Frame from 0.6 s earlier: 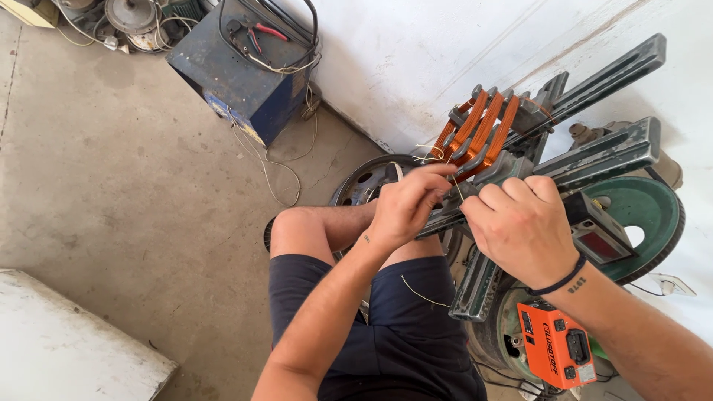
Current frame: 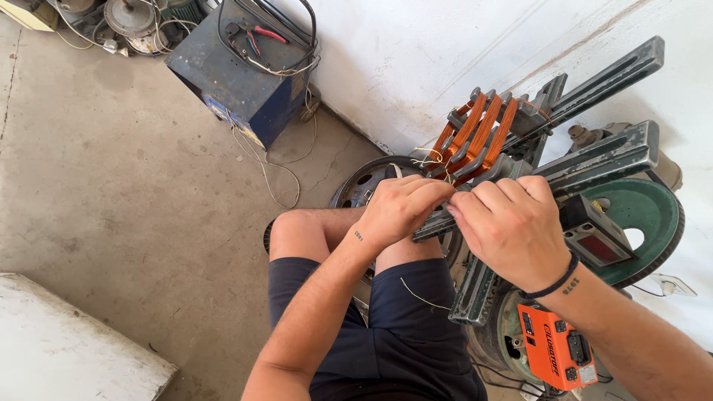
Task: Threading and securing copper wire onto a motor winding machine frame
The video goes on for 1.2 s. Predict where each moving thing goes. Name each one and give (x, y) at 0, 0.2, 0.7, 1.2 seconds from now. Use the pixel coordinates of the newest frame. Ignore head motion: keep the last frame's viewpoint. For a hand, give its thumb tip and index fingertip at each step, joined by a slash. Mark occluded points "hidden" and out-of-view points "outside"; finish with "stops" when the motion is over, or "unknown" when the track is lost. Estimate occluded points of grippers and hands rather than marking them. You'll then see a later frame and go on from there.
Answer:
thin pale tying string: (450, 182) (445, 180) (441, 181) (429, 179)
left hand: (444, 195)/(453, 192) (437, 191)/(446, 190) (435, 188)/(438, 184) (432, 189)/(430, 192)
right hand: (456, 204)/(461, 202) (458, 188)/(456, 175) (449, 184)/(455, 187) (442, 173)/(440, 172)

